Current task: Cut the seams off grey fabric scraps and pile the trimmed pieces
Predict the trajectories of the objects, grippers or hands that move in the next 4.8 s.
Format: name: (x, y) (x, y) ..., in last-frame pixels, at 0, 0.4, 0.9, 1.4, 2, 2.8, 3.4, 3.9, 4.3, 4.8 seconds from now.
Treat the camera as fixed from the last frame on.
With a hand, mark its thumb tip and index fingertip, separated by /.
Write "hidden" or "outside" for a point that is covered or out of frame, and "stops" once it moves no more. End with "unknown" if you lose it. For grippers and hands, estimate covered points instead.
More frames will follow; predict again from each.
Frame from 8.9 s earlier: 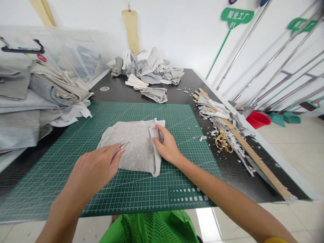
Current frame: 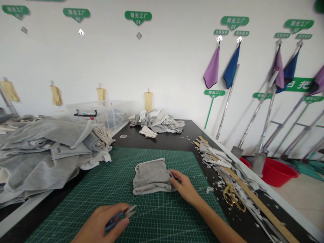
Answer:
blue-handled thread snips: hidden (146, 175) (143, 181) (143, 183) (142, 181) (140, 177) (140, 180) stops
right hand: (171, 179)/(169, 170) (176, 178)/(172, 169) (195, 176)/(197, 168) (172, 174)/(173, 164) (184, 166)/(185, 158) (160, 179)/(158, 169) stops

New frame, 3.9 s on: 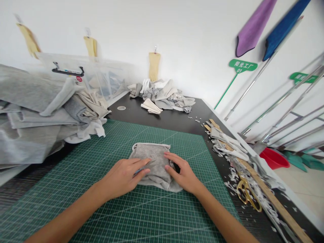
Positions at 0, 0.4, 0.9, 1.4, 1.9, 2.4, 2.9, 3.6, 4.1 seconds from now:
blue-handled thread snips: (142, 169) (141, 171) (140, 171) (141, 173) (142, 173) (143, 173) (143, 175) (147, 176) (151, 175)
left hand: (147, 171)/(151, 162) (147, 173)/(151, 163) (147, 172)/(151, 164) (147, 174)/(151, 167) (147, 174)/(151, 168) (147, 175)/(151, 167) (148, 177)/(152, 168) (150, 180)/(155, 170) (152, 181)/(156, 171)

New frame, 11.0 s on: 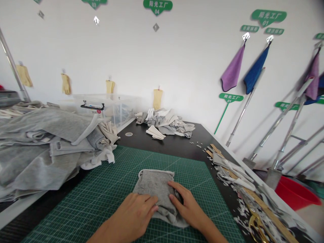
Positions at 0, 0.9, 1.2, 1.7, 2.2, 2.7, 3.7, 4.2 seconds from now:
blue-handled thread snips: (154, 205) (156, 206) (155, 204) (155, 205) (157, 207) (156, 206) (152, 202) (149, 196)
left hand: (153, 208)/(159, 202) (154, 209)/(159, 205) (153, 209)/(159, 201) (153, 209)/(159, 203) (154, 211)/(159, 208) (154, 210)/(159, 205) (154, 206)/(158, 196) (150, 198)/(153, 194)

